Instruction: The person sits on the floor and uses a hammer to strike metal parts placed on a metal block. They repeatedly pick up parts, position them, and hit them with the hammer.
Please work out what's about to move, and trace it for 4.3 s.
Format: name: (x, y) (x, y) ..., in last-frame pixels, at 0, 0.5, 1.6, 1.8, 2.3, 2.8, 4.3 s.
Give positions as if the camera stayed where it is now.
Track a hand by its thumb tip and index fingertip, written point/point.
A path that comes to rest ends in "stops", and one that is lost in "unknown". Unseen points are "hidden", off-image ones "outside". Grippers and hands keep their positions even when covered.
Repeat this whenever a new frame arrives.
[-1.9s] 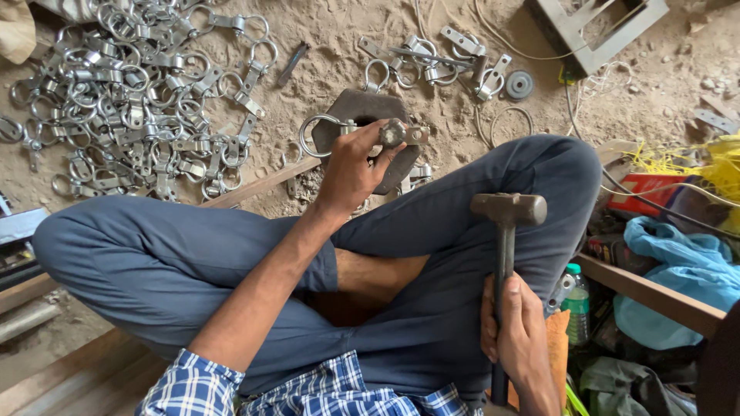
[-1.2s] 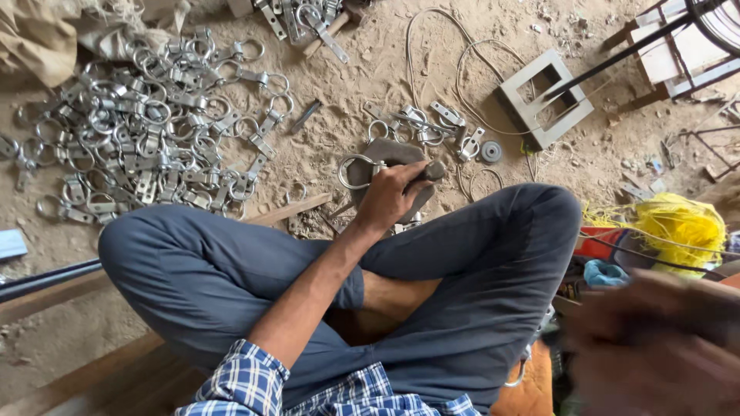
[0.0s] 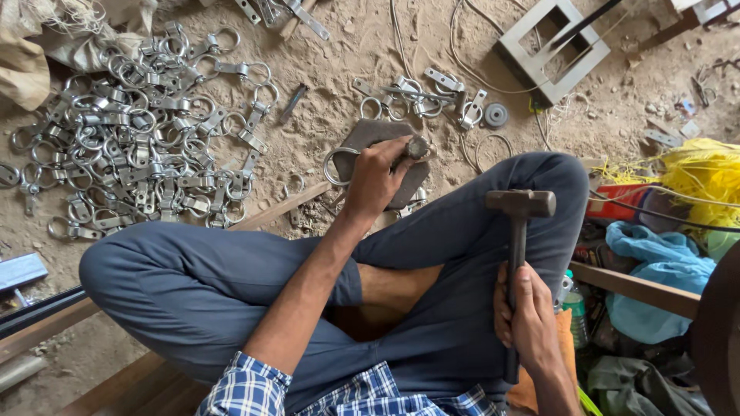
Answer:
hammer with dark handle: (518, 243) (524, 243) (517, 249) (516, 246) (514, 233) (605, 189) (546, 254)
steel punch: (412, 149) (419, 164) (385, 138) (391, 143) (420, 137) (421, 151) (407, 144)
metal strap clamp with ring: (350, 164) (359, 172) (397, 161) (391, 159) (353, 157) (355, 167) (348, 170)
left hand: (416, 159)/(413, 137) (422, 170)/(420, 145) (409, 145)/(407, 134) (412, 152)/(410, 138) (419, 147)/(416, 124) (420, 158)/(415, 136) (417, 156)/(409, 139)
right hand: (527, 265)/(498, 278) (524, 277)/(523, 277) (532, 272)/(500, 290) (531, 269)/(501, 289) (529, 259)/(499, 278) (576, 240)/(566, 262) (556, 280)/(522, 300)

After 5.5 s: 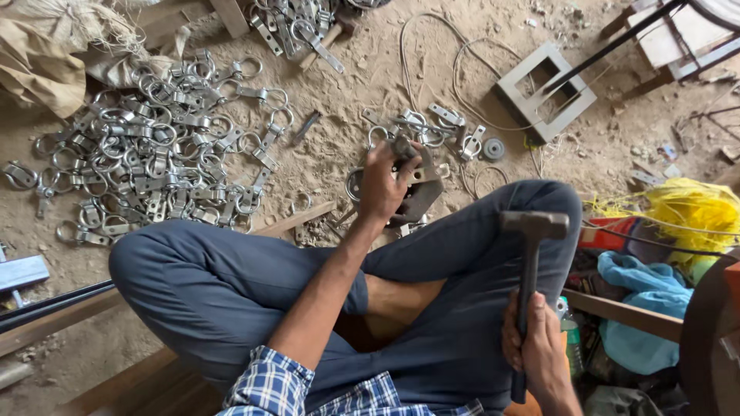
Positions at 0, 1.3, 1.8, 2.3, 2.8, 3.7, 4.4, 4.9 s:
hammer with dark handle: (530, 266) (500, 225) (480, 182) (495, 138) (476, 132) (444, 142) (452, 142) (463, 142)
steel punch: (400, 151) (425, 157) (427, 154) (427, 148) (346, 131) (335, 159) (310, 167) (388, 195)
metal strap clamp with ring: (399, 177) (366, 172) (362, 171) (387, 171) (411, 172) (387, 192) (378, 195) (401, 192)
left hand: (420, 156)/(417, 151) (435, 166)/(424, 149) (433, 172)/(425, 153) (435, 162)/(424, 153) (381, 146)/(364, 141) (365, 165)/(363, 177) (320, 160)/(333, 173) (412, 193)/(405, 183)
right hand: (538, 293)/(506, 308) (500, 252)/(486, 270) (478, 219)/(482, 225) (471, 156)/(478, 146) (461, 170)/(463, 159) (440, 182)/(433, 164) (434, 173)/(441, 168) (436, 170)/(450, 166)

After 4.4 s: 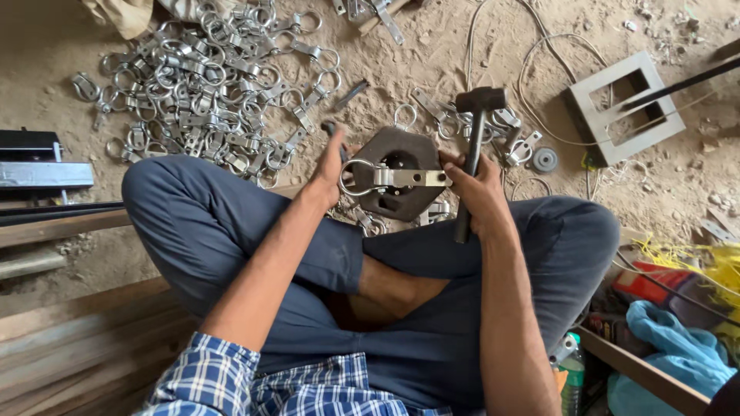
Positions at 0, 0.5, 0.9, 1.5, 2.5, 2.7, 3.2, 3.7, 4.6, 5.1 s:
hammer with dark handle: (475, 139) (486, 141) (493, 142) (509, 133) (484, 219) (464, 226) (481, 213) (542, 274) (578, 256) (578, 252)
steel punch: (335, 136) (385, 176) (407, 180) (420, 169) (456, 178) (453, 172) (455, 181) (358, 133) (489, 139) (497, 183)
metal strap clamp with ring: (391, 178) (405, 177) (415, 178) (406, 170) (384, 177) (387, 171) (386, 176) (385, 176) (419, 187) (401, 172)
left hand: (344, 132)/(358, 148) (409, 179)/(406, 169) (430, 184)/(423, 175) (440, 177)/(435, 165) (455, 185)/(451, 162) (452, 189)/(448, 169) (449, 194)/(443, 178) (374, 146)/(381, 146) (463, 108)/(460, 120) (481, 156)/(486, 155)
right hand: (448, 167)/(458, 164) (450, 164)/(468, 164) (453, 164)/(471, 166) (476, 145)/(482, 156) (472, 258)/(479, 263) (466, 267)/(461, 280) (477, 258)/(471, 275) (550, 302)/(518, 312) (580, 296)/(552, 304) (579, 284)/(549, 295)

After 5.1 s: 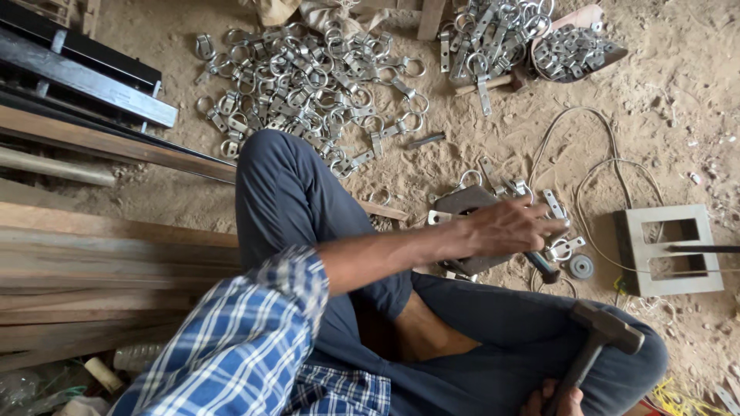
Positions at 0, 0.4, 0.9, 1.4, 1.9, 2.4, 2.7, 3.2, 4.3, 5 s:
hammer with dark handle: (587, 356) (584, 350) (583, 360) (580, 355) (576, 353) (573, 358) (510, 339) (698, 407) (559, 368) (602, 323)
steel punch: (541, 265) (440, 219) (432, 196) (428, 181) (433, 192) (445, 205) (458, 216) (462, 211) (432, 193) (461, 214)
metal strap clamp with ring: (456, 220) (480, 221) (476, 226) (482, 217) (484, 220) (484, 219) (477, 224) (478, 225) (490, 228) (483, 229)
left hand: (535, 235)/(540, 236) (440, 244)/(430, 232) (437, 205)/(423, 211) (440, 193)/(439, 182) (450, 204)/(449, 194) (452, 219)/(454, 200) (451, 224)/(456, 205) (451, 221)/(457, 201) (448, 208)/(451, 196) (453, 221)/(463, 203)
right hand: (579, 385)/(547, 385) (570, 369)/(539, 371) (570, 374)/(540, 375) (573, 384)/(537, 386) (571, 388)/(534, 387) (573, 393)/(530, 389) (500, 374)/(478, 375) (585, 359)/(573, 353) (554, 397)/(518, 393) (543, 357)/(527, 354)

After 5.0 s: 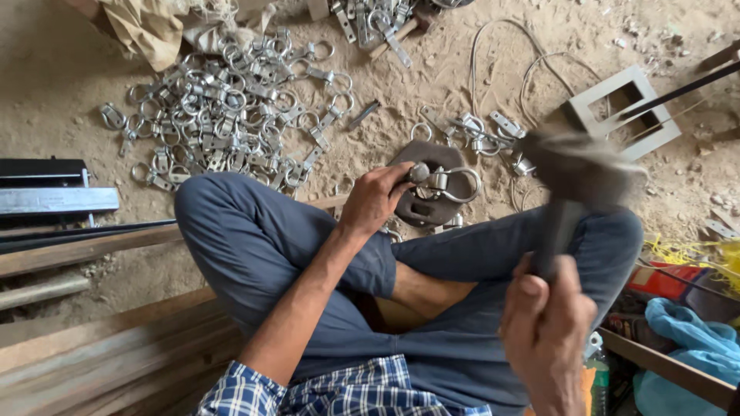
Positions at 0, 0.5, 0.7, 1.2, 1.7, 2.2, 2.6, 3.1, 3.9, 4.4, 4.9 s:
hammer with dark handle: (561, 222) (500, 230) (542, 256) (548, 251) (551, 242) (545, 241) (547, 249) (550, 215) (486, 194) (514, 184) (489, 226)
steel punch: (416, 174) (398, 172) (347, 194) (349, 367) (342, 363) (334, 360) stops
metal strap clamp with ring: (437, 181) (426, 180) (417, 182) (417, 182) (416, 181) (405, 148) (411, 159) (417, 176) stops
left hand: (410, 184)/(412, 164) (403, 180)/(402, 165) (360, 217)/(355, 208) (369, 348)/(363, 334) (484, 207)/(465, 178) (461, 133)/(461, 118) (379, 154)/(381, 138) (396, 185)/(386, 166) (397, 184)/(385, 169) (398, 181)/(385, 167) (424, 200)/(404, 160)
right hand: (522, 274)/(512, 277) (497, 265)/(487, 280) (545, 287)/(522, 296) (555, 284)/(531, 295) (556, 273)/(534, 285) (554, 273)/(531, 284) (555, 280)/(530, 291) (545, 250)/(532, 268) (468, 230)/(473, 240) (488, 224)/(482, 239) (491, 247)/(476, 264)

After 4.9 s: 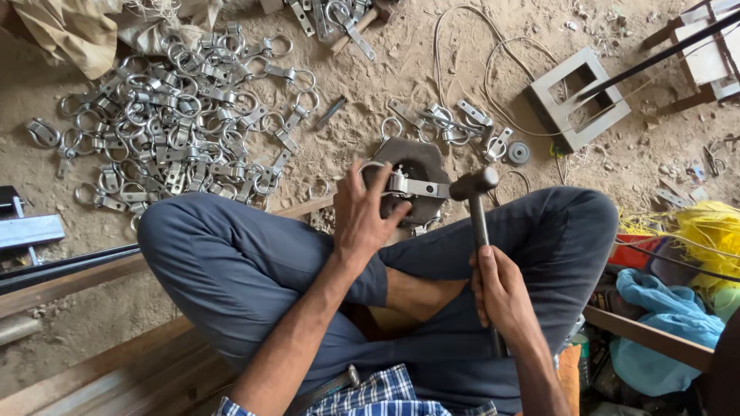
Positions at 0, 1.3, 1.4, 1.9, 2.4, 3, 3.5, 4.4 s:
hammer with dark handle: (480, 225) (495, 179) (481, 165) (459, 160) (448, 164) (436, 198) (456, 150) (437, 201)
metal strap clamp with ring: (405, 185) (394, 171) (392, 172) (389, 172) (386, 173) (369, 158) (370, 174) (375, 171)
left hand: (409, 202)/(385, 161) (360, 168)/(367, 186) (360, 168)/(368, 186) (361, 168)/(366, 186) (355, 168)/(359, 186) (359, 180)/(359, 192) (352, 207)/(351, 205) (370, 196)/(362, 188)
right hand: (484, 248)/(470, 265) (481, 218)/(480, 234) (467, 205)/(466, 218) (453, 196)/(462, 210) (445, 195)/(447, 213) (442, 221)/(436, 240) (447, 197)/(447, 206) (446, 233)/(455, 223)

